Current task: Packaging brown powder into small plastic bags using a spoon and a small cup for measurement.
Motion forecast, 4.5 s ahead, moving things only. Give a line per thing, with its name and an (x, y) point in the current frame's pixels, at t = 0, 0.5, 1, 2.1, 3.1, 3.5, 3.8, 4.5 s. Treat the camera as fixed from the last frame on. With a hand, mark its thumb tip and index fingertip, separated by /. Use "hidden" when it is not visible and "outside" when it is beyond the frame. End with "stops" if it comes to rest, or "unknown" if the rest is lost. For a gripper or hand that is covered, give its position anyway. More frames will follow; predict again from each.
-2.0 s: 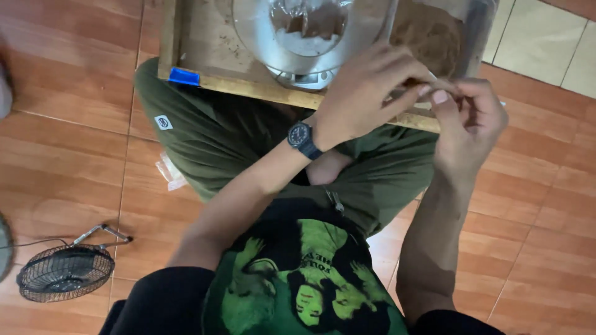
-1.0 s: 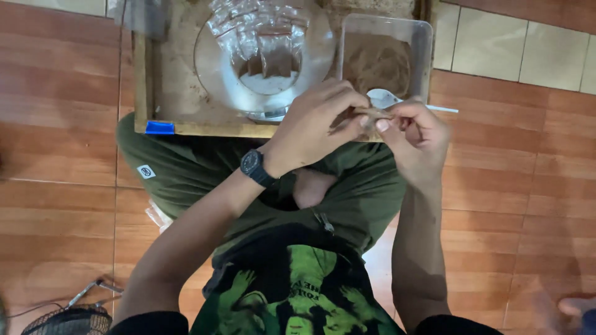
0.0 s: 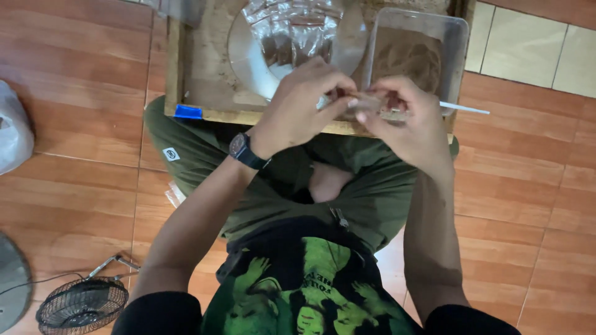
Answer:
small clear zip bag: (364, 102) (312, 38) (310, 40) hidden (299, 51) stops
left hand: (347, 104)/(350, 93) (297, 51)/(298, 16) (289, 57)/(305, 6) (127, 169)/(121, 157) (200, 184)/(183, 166) (185, 155)/(168, 130) (186, 145)/(181, 129) (159, 135)/(153, 117)
right hand: (360, 119)/(373, 88) (323, 55)/(321, 47) (322, 49)/(319, 5) (303, 70)/(299, 47) (322, 114)/(322, 93) (327, 119)/(327, 101) (326, 130)/(327, 115) (334, 137)/(333, 124)

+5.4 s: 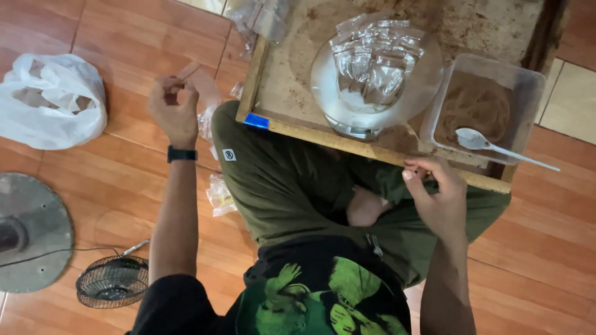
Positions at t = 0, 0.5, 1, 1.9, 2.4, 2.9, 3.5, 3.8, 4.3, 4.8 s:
white plastic spoon: (501, 150) (501, 150) (501, 150) (501, 150) (501, 150) (500, 156) (507, 149) (520, 153) (537, 155) outside
small clear zip bag: (197, 82) (375, 163) (387, 171) (410, 180) (420, 175) (412, 175) (414, 174) (418, 172) (450, 165) (506, 153)
left hand: (191, 85)/(184, 84) (368, 155)/(355, 156) (396, 178)/(388, 140) (422, 184)/(433, 160) (431, 184)/(434, 156) (422, 181)/(429, 155) (425, 184)/(427, 155) (429, 184)/(431, 154) (461, 183)/(470, 147) (511, 172)/(524, 133)
right hand: (406, 170)/(408, 162) (396, 165)/(395, 156) (406, 180)/(410, 174) (423, 176)/(431, 176) (449, 176)/(450, 170) (536, 162)/(551, 163) (547, 151)/(523, 151) (569, 159)/(550, 156) (591, 168)/(574, 165) outside

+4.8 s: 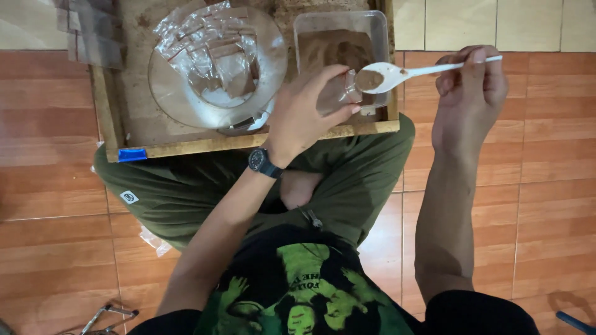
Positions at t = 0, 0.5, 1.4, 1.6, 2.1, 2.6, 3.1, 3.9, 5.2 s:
white plastic spoon: (422, 71) (408, 77) (365, 81) (375, 78) (403, 71) (413, 70) (407, 75) (363, 84) (421, 76)
small clear zip bag: (341, 91) (344, 94) (297, 98) (295, 98) (322, 92) (341, 89) (337, 94) (303, 84) (352, 93)
left hand: (354, 108)/(344, 67) (355, 107)/(347, 68) (314, 119)/(292, 77) (312, 120)/(290, 79) (336, 111)/(324, 70) (350, 103)/(345, 63) (352, 105)/(342, 67) (318, 106)/(299, 61) (360, 106)/(359, 66)
right hand: (478, 53)/(464, 61) (433, 64)/(423, 68) (387, 72)/(377, 76) (409, 71)/(396, 71) (445, 64)/(432, 67) (454, 56)/(437, 59) (451, 60)/(436, 64) (385, 74)/(374, 80) (462, 58)/(443, 65)

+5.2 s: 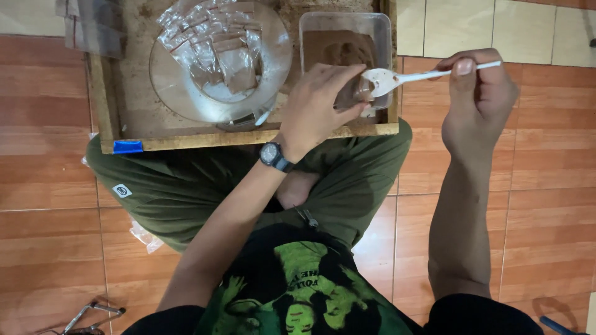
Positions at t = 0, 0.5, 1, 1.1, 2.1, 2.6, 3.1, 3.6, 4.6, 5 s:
white plastic spoon: (424, 75) (446, 62) (371, 77) (369, 78) (433, 65) (416, 74) (440, 67) (368, 90) stops
small clear zip bag: (354, 91) (335, 78) (307, 81) (306, 82) (346, 78) (353, 86) (342, 76) (348, 92) (326, 99) (311, 103)
left hand: (361, 105)/(362, 65) (351, 102)/(339, 56) (322, 106)/(305, 60) (321, 105)/(304, 61) (358, 93)/(352, 54) (362, 100)/(360, 61) (358, 95)/(346, 52) (359, 100)/(347, 62) (315, 102)/(316, 93) (303, 103)/(306, 96)
right hand: (464, 59)/(445, 65) (509, 54)/(493, 56) (392, 70)/(383, 71) (387, 73)/(379, 74) (490, 54)/(477, 57) (444, 59)/(433, 64) (486, 59)/(477, 53) (363, 105)/(372, 92) (334, 102)/(337, 98) (317, 104)/(319, 101)

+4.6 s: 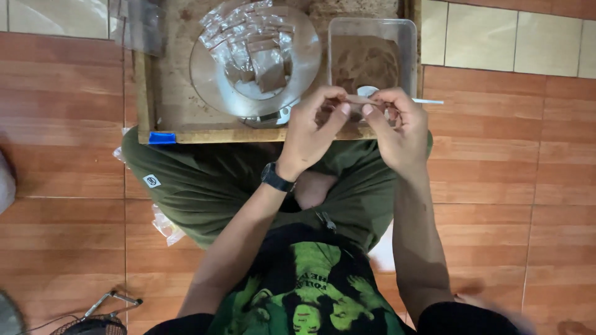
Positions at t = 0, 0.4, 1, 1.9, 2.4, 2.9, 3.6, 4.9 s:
small clear zip bag: (357, 105) (344, 107) (323, 110) (247, 65) (242, 66) (241, 64) (243, 65) (238, 65)
left hand: (346, 107)/(347, 99) (335, 107)/(338, 100) (308, 109)/(311, 104) (204, 72)/(202, 42) (227, 82)/(224, 47) (222, 79)/(227, 50) (223, 80)/(235, 61) (228, 77)/(226, 55)
right hand: (363, 109)/(366, 104) (347, 110)/(350, 107) (327, 115)/(335, 110) (270, 61)/(276, 57) (249, 85)/(255, 62) (250, 83)/(254, 65) (257, 80)/(252, 54) (254, 80)/(247, 58)

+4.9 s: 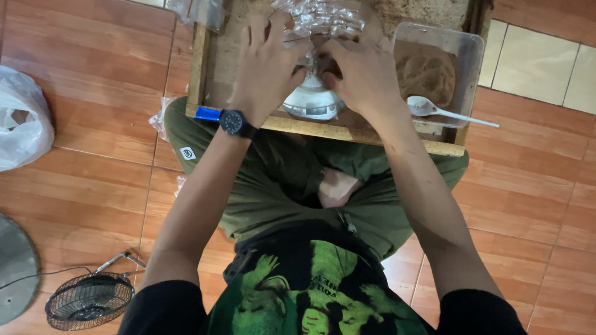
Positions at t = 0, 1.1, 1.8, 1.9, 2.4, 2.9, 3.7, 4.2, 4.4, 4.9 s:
white plastic spoon: (448, 114) (448, 114) (448, 114) (448, 114) (448, 114) (448, 114) (448, 114) (448, 114) (445, 111) (452, 101)
small clear zip bag: (310, 56) hidden (297, 56) stops
small clear zip bag: hidden hidden (153, 119) (151, 120) (250, 132) (363, 129) (373, 133) (364, 139) (365, 159) (360, 164)
left hand: (301, 66)/(307, 44) (130, 122)/(127, 114) (165, 127)/(155, 126) (161, 131)/(155, 129) (252, 139)/(250, 133) (381, 149)/(363, 101) (381, 144)/(388, 114) (372, 161)/(378, 118) (374, 185)/(379, 139) (367, 181)/(376, 147)
right hand: (328, 75)/(327, 51) (299, 80)/(293, 63) (344, 128)/(343, 115) (347, 133)/(346, 120) (323, 141)/(323, 122) (375, 135)/(374, 130) (382, 133)/(385, 136) (495, 117)/(520, 112) (480, 118)/(493, 113) (477, 93)/(482, 106)

